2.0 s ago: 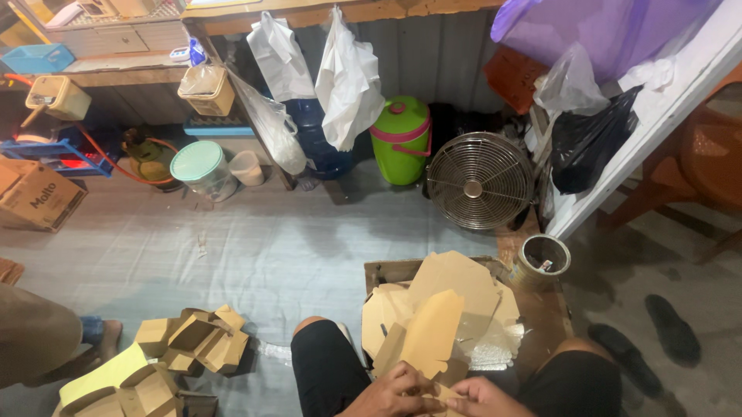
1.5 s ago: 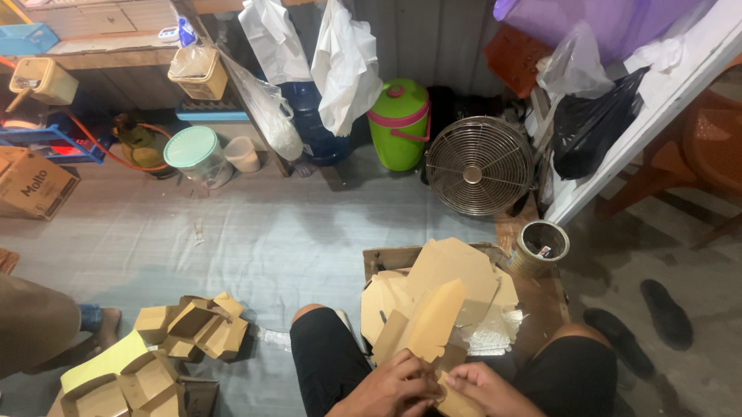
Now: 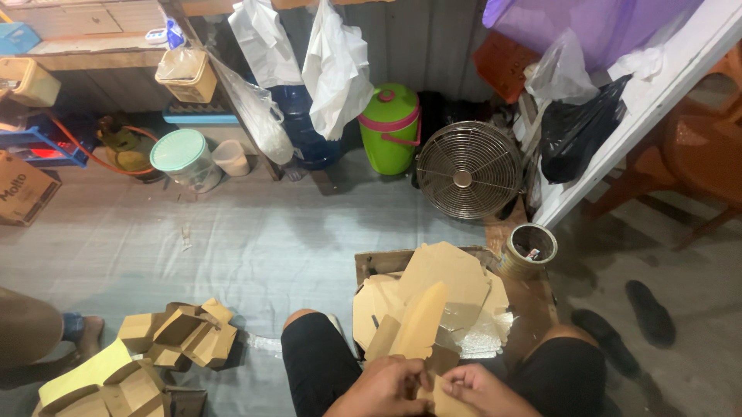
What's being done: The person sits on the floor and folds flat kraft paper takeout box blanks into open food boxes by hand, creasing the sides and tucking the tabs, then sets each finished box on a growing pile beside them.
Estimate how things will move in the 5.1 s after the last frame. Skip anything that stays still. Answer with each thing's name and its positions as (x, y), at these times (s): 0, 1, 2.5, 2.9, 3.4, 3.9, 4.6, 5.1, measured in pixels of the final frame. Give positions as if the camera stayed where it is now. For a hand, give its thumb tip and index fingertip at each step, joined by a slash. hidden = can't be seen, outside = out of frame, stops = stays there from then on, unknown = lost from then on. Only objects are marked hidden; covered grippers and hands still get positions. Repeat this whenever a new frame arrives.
kraft paper takeout box blank: (422, 353) (448, 338) (481, 333) (497, 320) (499, 341) (508, 345) (522, 348) (520, 350)
left hand: (430, 407)/(422, 387) (459, 388)/(455, 376) (492, 366)/(473, 316) (495, 375)/(445, 297) (463, 331)/(440, 310) (484, 352)/(483, 320) (493, 370)/(489, 341) (499, 373)/(478, 352)
right hand: (444, 386)/(437, 393) (467, 392)/(452, 387) (493, 365)/(476, 352) (510, 338)/(482, 317) (490, 381)/(485, 377) (483, 358)/(475, 360) (494, 367)/(494, 370) (492, 368)/(488, 368)

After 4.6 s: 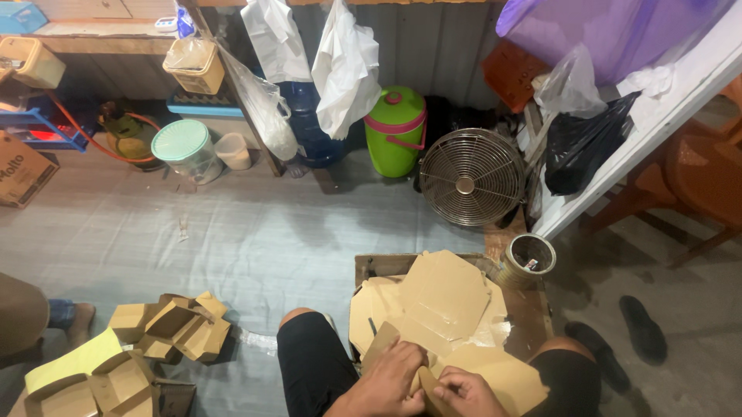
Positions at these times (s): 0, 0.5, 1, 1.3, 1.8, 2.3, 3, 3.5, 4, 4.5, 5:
kraft paper takeout box blank: (458, 374) (456, 377) (454, 375) (456, 376) (461, 377) (460, 388) (465, 335) (474, 337) (478, 338) (470, 340) (467, 337)
left hand: (420, 395)/(422, 365) (425, 399)/(412, 375) (429, 403)/(415, 379) (433, 385)/(432, 372) (444, 384)/(430, 367) (446, 369)/(445, 343) (450, 374)/(448, 362) (448, 354)/(440, 350) (455, 361)/(446, 353) (453, 362)/(442, 358) (448, 378)/(435, 336)
right hand: (433, 390)/(433, 393) (430, 391)/(426, 390) (425, 388)/(420, 384) (429, 395)/(413, 375) (439, 391)/(428, 366) (444, 391)/(444, 383) (473, 350)/(471, 328) (466, 359)/(464, 339) (472, 362)/(473, 333) (471, 362)/(469, 334) (468, 367)/(463, 342)

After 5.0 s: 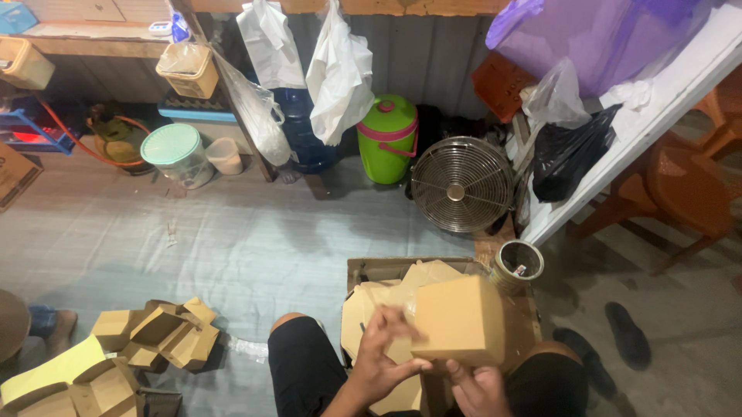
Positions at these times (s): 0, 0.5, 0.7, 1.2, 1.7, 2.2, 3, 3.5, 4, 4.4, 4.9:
kraft paper takeout box blank: (452, 331) (445, 343) (444, 343) (439, 341) (427, 331) (424, 340) (464, 318) (466, 348) (477, 339) (463, 326) (468, 335)
left hand: (433, 368)/(422, 328) (435, 376)/(423, 311) (437, 382)/(422, 310) (402, 342)/(396, 283) (411, 333)/(420, 336) (401, 331)/(398, 342) (432, 371)/(427, 325) (403, 362)/(428, 339) (435, 373)/(430, 354) (431, 360)/(420, 353) (429, 348)/(419, 344)
right hand: (453, 361)/(449, 337) (447, 372)/(444, 343) (449, 369)/(444, 343) (421, 386)/(422, 354) (432, 360)/(442, 328) (447, 347)/(436, 334) (469, 332)/(448, 336) (477, 350)/(465, 325) (461, 350)/(458, 328) (451, 354)/(452, 331) (449, 353)/(448, 332)

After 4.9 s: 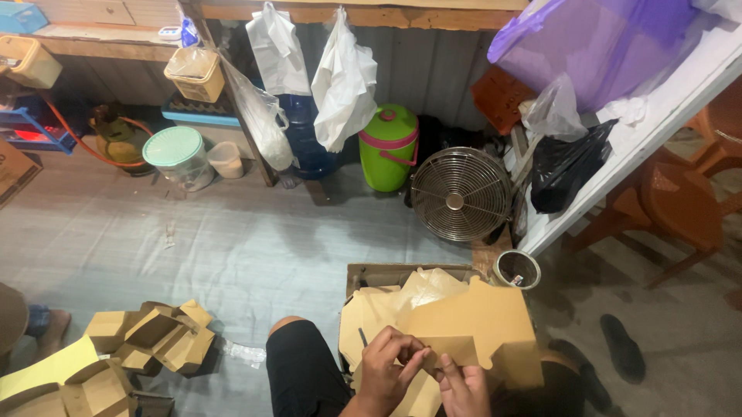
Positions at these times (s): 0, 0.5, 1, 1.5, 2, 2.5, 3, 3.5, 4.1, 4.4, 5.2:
kraft paper takeout box blank: (466, 339) (470, 342) (471, 346) (477, 337) (463, 349) (447, 343) (436, 345) (424, 349) (424, 368) stops
left hand: (427, 350)/(417, 346) (430, 349)/(422, 346) (432, 346)/(425, 344) (436, 344)/(426, 342) (434, 356)/(426, 330) (418, 352)/(424, 323) (405, 379)/(410, 335) (419, 375)/(406, 330) (410, 395)/(421, 383) (415, 399)/(420, 388) (406, 384)/(415, 376)
right hand: (447, 358)/(446, 337) (449, 357)/(448, 335) (452, 356)/(451, 335) (456, 354)/(453, 333) (451, 359)/(445, 337) (444, 359)/(437, 337) (438, 361)/(425, 341) (430, 372)/(427, 339) (424, 389)/(410, 384) (421, 385)/(413, 387) (425, 375)/(417, 379)

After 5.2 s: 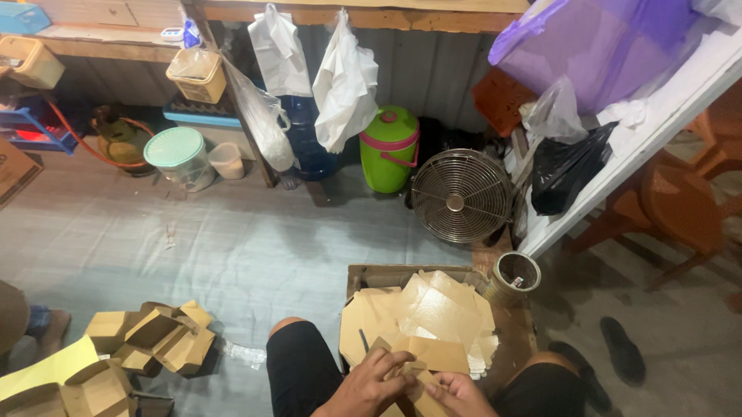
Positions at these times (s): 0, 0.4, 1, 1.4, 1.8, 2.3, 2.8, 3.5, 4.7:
left hand: (403, 390)/(412, 382) (399, 389)/(407, 379) (404, 401)/(408, 392) (403, 393)/(405, 385) (404, 386)/(406, 380) (408, 395)/(408, 383) (404, 401)/(407, 392) (399, 406)/(398, 395) (398, 407)/(394, 396)
right hand: (422, 380)/(415, 384) (420, 379)/(411, 384) (420, 384)/(408, 383) (418, 377)/(410, 382) (417, 373)/(405, 373) (419, 383)/(407, 378) (419, 394)/(404, 392) (412, 386)/(410, 391) (421, 381)/(406, 383)

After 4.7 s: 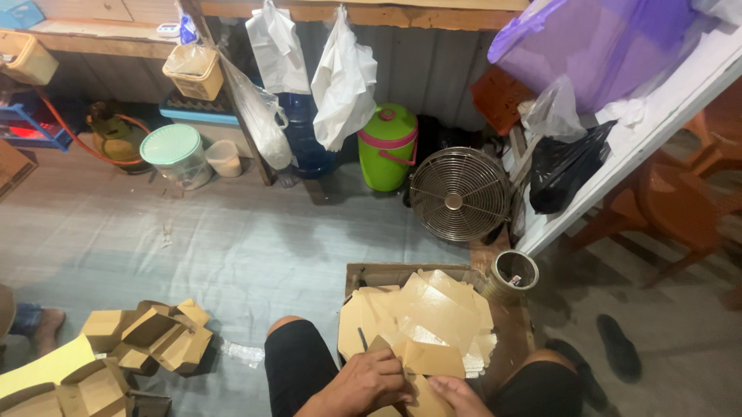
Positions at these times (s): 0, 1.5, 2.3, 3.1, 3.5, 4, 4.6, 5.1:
kraft paper takeout box blank: (420, 378) (416, 369) (415, 370) (411, 371) (415, 372) (412, 369) (407, 371) (404, 372)
left hand: (408, 402)/(404, 391) (406, 405)/(410, 398) (420, 398)/(406, 333) (409, 405)/(403, 341) (401, 407)/(406, 393) (403, 405)/(412, 395) (401, 407)/(403, 399) (401, 410)/(403, 397)
right hand: (428, 377)/(413, 378) (418, 397)/(405, 386) (419, 398)/(406, 393) (416, 399)/(406, 394) (422, 389)/(413, 391) (418, 386)/(412, 393) (412, 384)/(411, 396) (422, 400)/(403, 394)

